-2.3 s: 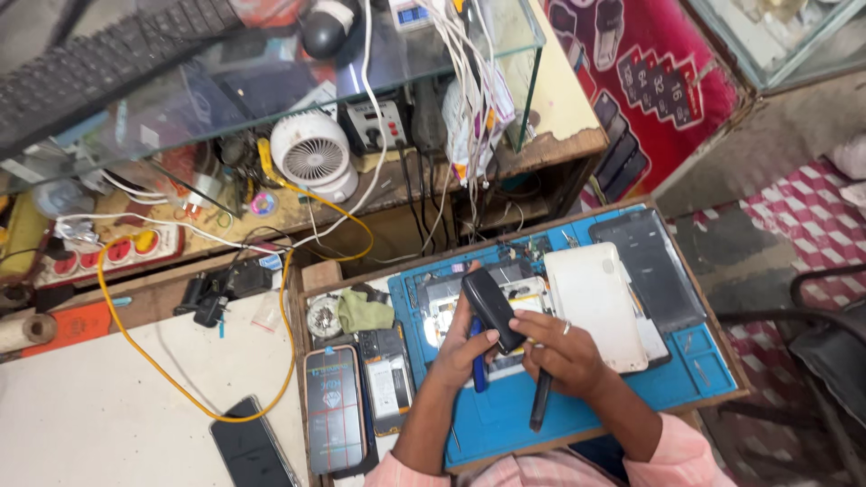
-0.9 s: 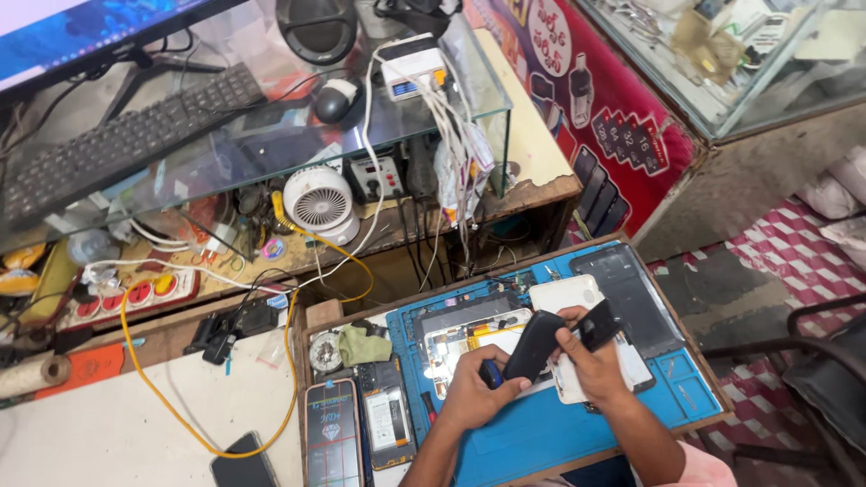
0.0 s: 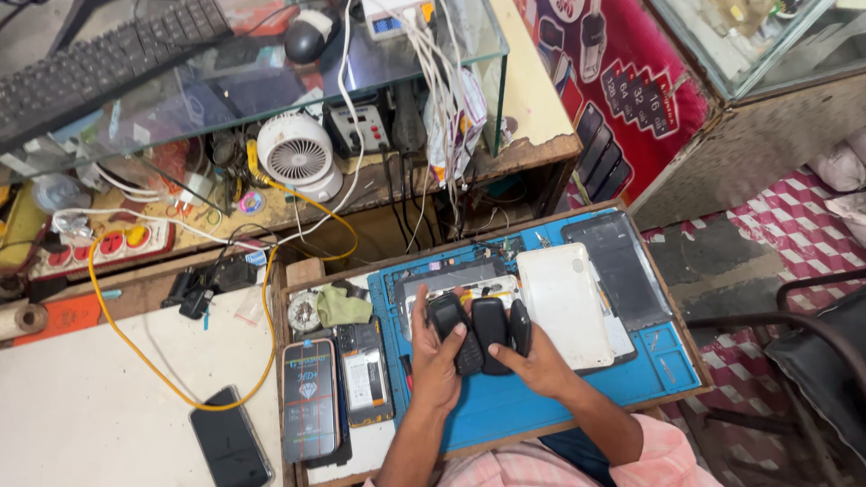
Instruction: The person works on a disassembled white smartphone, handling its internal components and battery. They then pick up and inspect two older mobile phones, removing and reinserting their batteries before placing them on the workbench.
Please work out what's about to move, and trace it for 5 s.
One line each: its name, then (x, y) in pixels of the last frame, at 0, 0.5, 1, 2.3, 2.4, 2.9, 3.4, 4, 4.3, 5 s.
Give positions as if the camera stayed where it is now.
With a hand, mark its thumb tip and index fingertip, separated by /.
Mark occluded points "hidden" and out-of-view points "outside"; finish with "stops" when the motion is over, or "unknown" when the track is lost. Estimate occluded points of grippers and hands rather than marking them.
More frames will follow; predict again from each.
black feature phone with rounded back: (491, 334) (497, 339) (477, 348) (355, 349) (353, 343) (357, 349) (361, 355) stops
black and blue keypad phone: (455, 333) (453, 335) (452, 335) (343, 349) (343, 345) (342, 349) stops
black keypad phone: (520, 327) (526, 325) (492, 324) (362, 346) (359, 343) (390, 340) (387, 350) stops
left hand: (463, 327)/(431, 287) (437, 327)/(437, 290) (477, 341)/(457, 301) (367, 348)/(331, 327) (367, 347)/(332, 327) (389, 344)/(363, 317) (341, 366)/(303, 345) (419, 362)/(403, 326) (472, 375)/(462, 288) (449, 343)/(444, 277)
right hand: (491, 350)/(488, 322) (495, 359)/(497, 318) (492, 346)/(495, 296) (428, 410)/(419, 390) (426, 397)/(416, 375) (411, 376)/(401, 342) (440, 385)/(419, 355) (620, 479)/(605, 445) outside (572, 342)/(582, 315)

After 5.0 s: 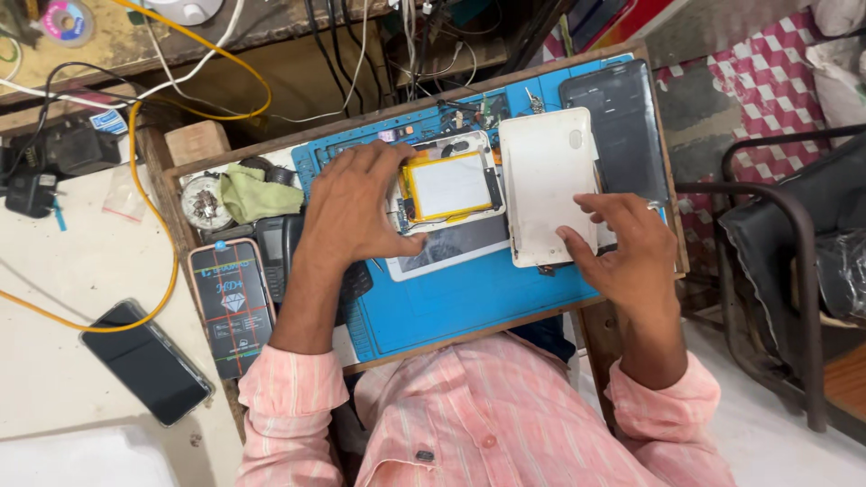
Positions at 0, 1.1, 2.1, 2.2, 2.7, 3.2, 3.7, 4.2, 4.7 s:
opened white tablet with yellow-edged battery: (430, 185) (164, 228) (456, 229) stops
white tablet back cover: (549, 187) (604, 159) (563, 186) (561, 186) (681, 147) (627, 136) (615, 133) (697, 116) (734, 157)
opened tablet with blue circuit board and grey battery: hidden (550, 191) hidden hidden hidden hidden hidden (614, 143) (614, 143)
left hand: (414, 236)/(406, 150) (192, 307)/(68, 218) (435, 277)/(429, 194) (436, 275)/(431, 192) (436, 277)/(434, 189) (434, 276)/(434, 191) (437, 273)/(433, 191) (441, 276)/(433, 191) (443, 278)/(433, 190)
right hand: (563, 234)/(582, 203) (574, 235)/(615, 173) (537, 260)/(584, 188) (541, 260)/(585, 186) (641, 237)/(712, 153) (598, 204)/(662, 138) (576, 208)/(643, 133) (646, 193)/(723, 130) (676, 228)/(760, 173)

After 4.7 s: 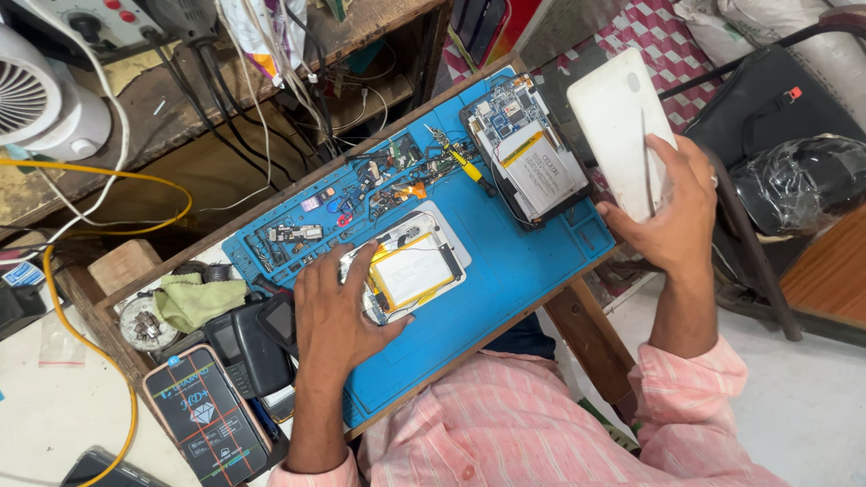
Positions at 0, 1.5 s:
white tablet back cover: (628, 134) (525, 246)
right hand: (603, 208)/(653, 142) (534, 302)/(548, 242)

